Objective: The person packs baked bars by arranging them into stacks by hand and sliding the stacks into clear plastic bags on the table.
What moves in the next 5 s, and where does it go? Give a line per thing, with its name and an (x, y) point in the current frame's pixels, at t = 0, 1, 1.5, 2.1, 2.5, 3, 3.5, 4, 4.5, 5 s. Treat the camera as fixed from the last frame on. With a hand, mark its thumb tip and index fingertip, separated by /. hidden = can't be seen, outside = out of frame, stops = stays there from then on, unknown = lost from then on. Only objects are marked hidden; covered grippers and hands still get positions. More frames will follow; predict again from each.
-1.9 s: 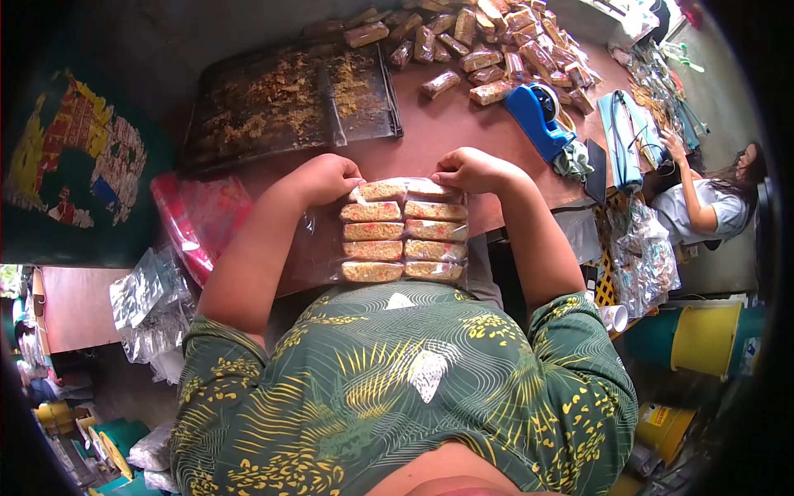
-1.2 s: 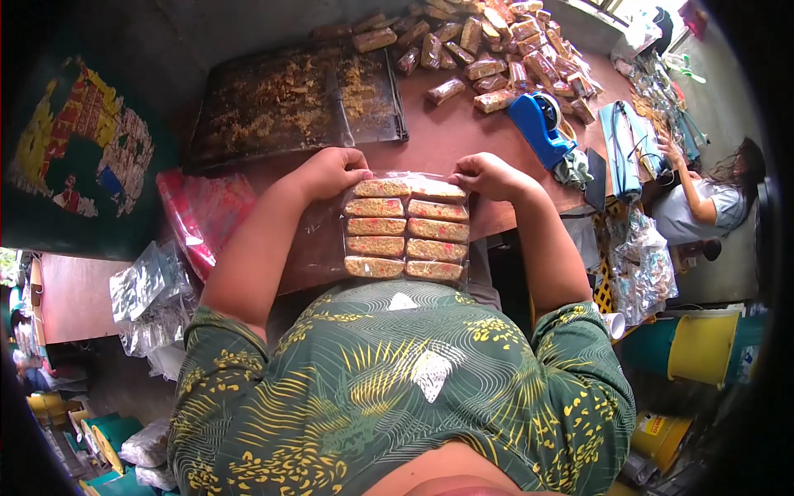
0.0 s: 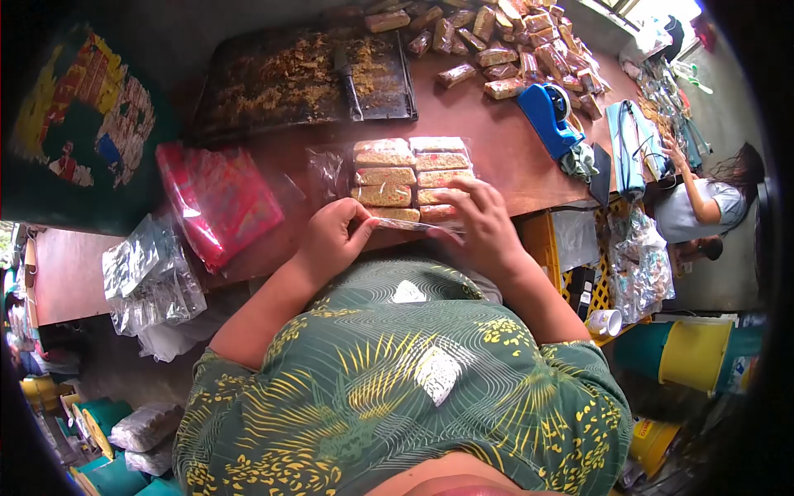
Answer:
left hand: (375, 222)/(363, 222) (347, 191)/(361, 162) (348, 187)/(363, 172) (362, 230)/(363, 199) (311, 224)/(304, 215) (369, 241)/(366, 242) (373, 241)/(370, 240) (364, 234)/(365, 236) stops
right hand: (433, 232)/(439, 195) (389, 234)/(387, 164) (391, 234)/(388, 162) (396, 230)/(387, 162) unknown

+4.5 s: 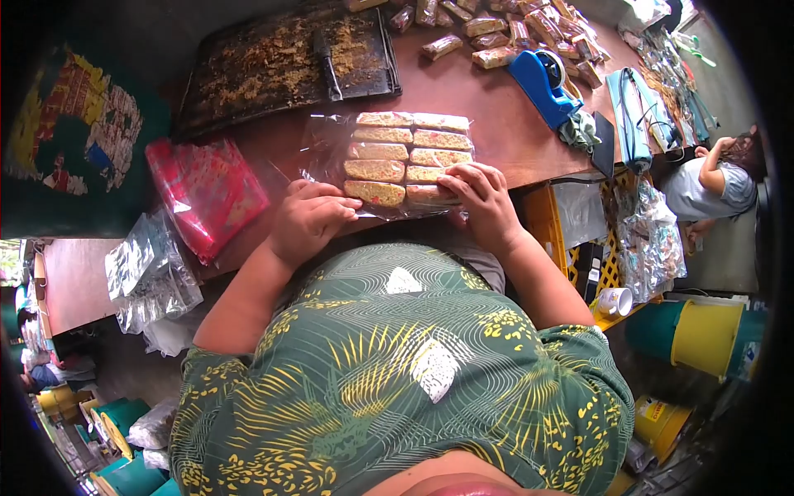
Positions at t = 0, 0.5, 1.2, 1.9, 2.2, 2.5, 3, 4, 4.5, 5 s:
clear plastic bag of baked bars: (404, 161) (404, 161) (403, 162) (403, 160) (402, 159) (397, 158) (397, 158) (400, 147) stops
left hand: (346, 215)/(347, 217) (349, 215)/(348, 216) (348, 216)/(348, 218) (351, 217)/(350, 217) (353, 219)/(349, 218) (340, 208)/(340, 205) (338, 208)/(340, 205) (347, 186)/(339, 184) (351, 177)/(346, 173) (369, 186)/(398, 185)
right hand: (456, 210)/(443, 179) (450, 209)/(444, 183) (449, 201)/(441, 185) (471, 215)/(463, 211) (472, 214)/(463, 212) (482, 205)/(484, 199) (460, 220)/(457, 218) (468, 187)/(466, 178) stops

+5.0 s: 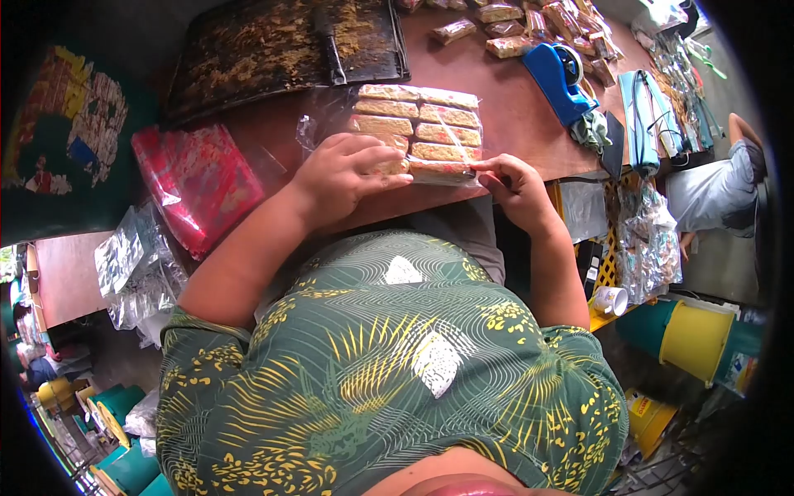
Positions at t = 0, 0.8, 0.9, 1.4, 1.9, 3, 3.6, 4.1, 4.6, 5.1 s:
blue tape dispenser: (560, 82) (560, 82) (560, 82) (560, 82) (560, 82) (560, 82) (561, 83) (559, 99) stops
left hand: (374, 180)/(405, 180) (357, 182)/(347, 173) (348, 184)/(338, 176) (323, 143)/(315, 135) (380, 172)/(381, 163) (410, 179)/(406, 171) (411, 175)/(404, 172) stops
right hand: (480, 180)/(475, 170) (383, 170)/(391, 123) (383, 169)/(389, 123) (389, 164)/(392, 125) (395, 160)/(395, 125) (438, 160)/(434, 135) (566, 98)/(598, 96) (583, 98)/(559, 103) (554, 134)/(558, 140) (444, 204)/(454, 191)

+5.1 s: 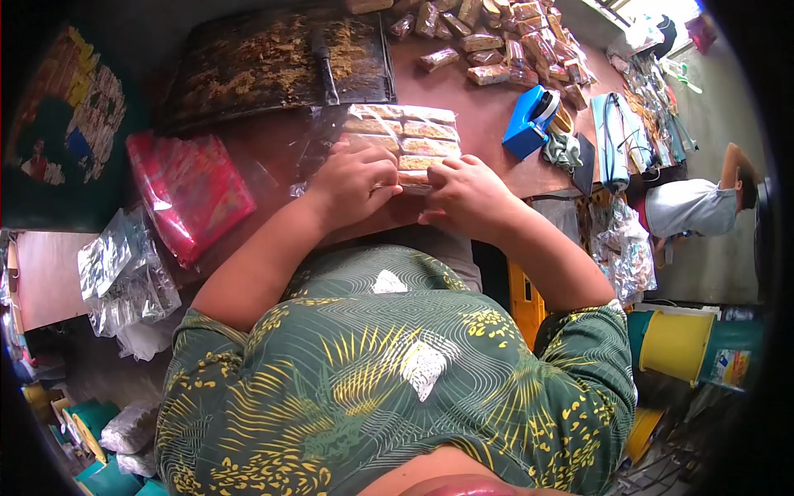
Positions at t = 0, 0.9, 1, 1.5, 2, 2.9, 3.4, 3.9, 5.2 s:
left hand: (397, 189)/(388, 185) (395, 191)/(387, 186) (388, 192)/(381, 183) (342, 189)/(332, 185) (338, 185)/(330, 184) (338, 186)/(327, 185) (338, 186)/(327, 184) (337, 185)/(327, 184) (326, 193)/(323, 184)
right hand: (427, 219)/(435, 206) (433, 200)/(449, 187) (442, 195)/(454, 177) (552, 132)/(543, 133) (536, 133)/(532, 142) (533, 141)/(534, 150) (458, 160)/(460, 160) (382, 197)/(388, 187) (461, 204)/(475, 188)

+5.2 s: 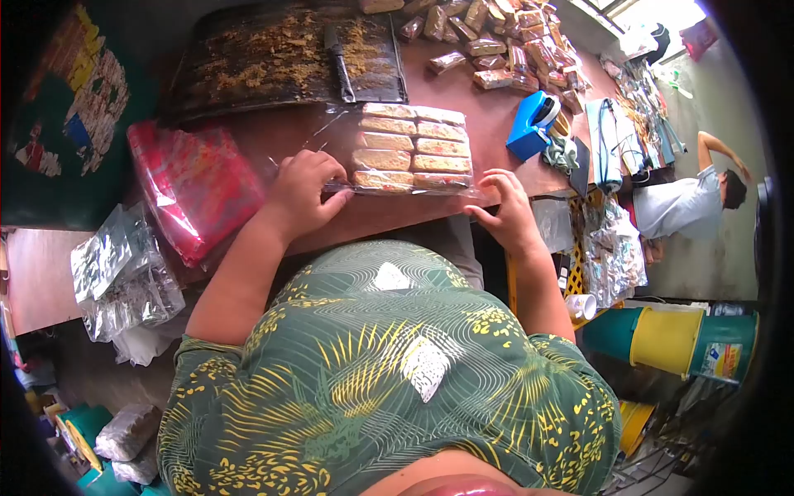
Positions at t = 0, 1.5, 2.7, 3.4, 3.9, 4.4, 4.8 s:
clear plastic bag of baked bars: (409, 149) (415, 149) (406, 146) (408, 147) (416, 170) (452, 248) (436, 257)
left hand: (343, 190)/(340, 181) (416, 156)/(421, 152) (383, 166)/(377, 116) (378, 122)/(378, 121) (407, 182)/(413, 140) (435, 268)/(465, 252) (438, 285)/(462, 257)
right hand: (472, 203)/(485, 188) (417, 175)/(446, 122) (439, 162)/(445, 133) (466, 138)/(451, 122) (464, 145)/(447, 142) (465, 197)/(441, 216) (416, 234)/(393, 177)

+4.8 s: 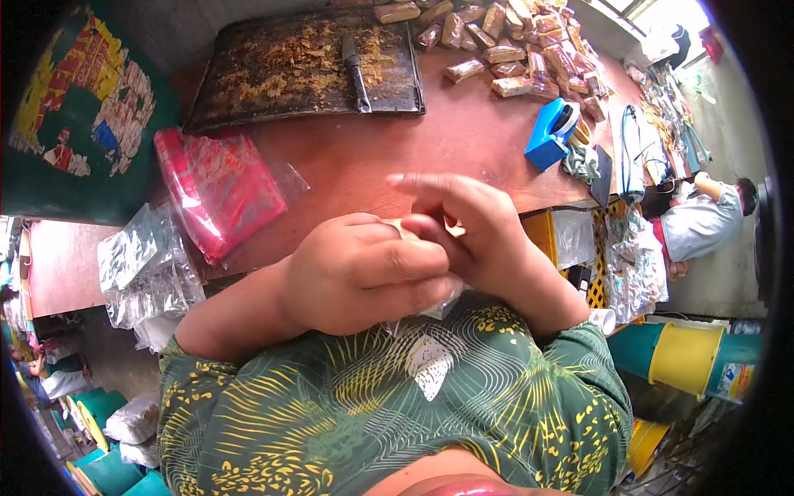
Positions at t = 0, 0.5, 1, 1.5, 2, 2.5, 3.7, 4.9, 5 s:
clear plastic bag of baked bars: (428, 267) (421, 246) (414, 188) (423, 181) (422, 182) (416, 177) (420, 180) (445, 196) (445, 195)
left hand: (431, 294)/(449, 268) (414, 243)/(430, 227) (399, 179)/(387, 145) (418, 170)/(419, 167) (414, 169)/(427, 127) (410, 169)/(422, 146) (404, 163)/(390, 148) (430, 159)/(411, 165) (429, 159)/(416, 164)
right hand: (413, 243)/(389, 189) (416, 249)/(393, 192) (406, 168)/(401, 157) (449, 180)/(442, 137) (437, 178)/(449, 129) (439, 179)/(426, 148) (436, 167)/(450, 158) (546, 164)/(548, 172) (548, 159)/(544, 166)

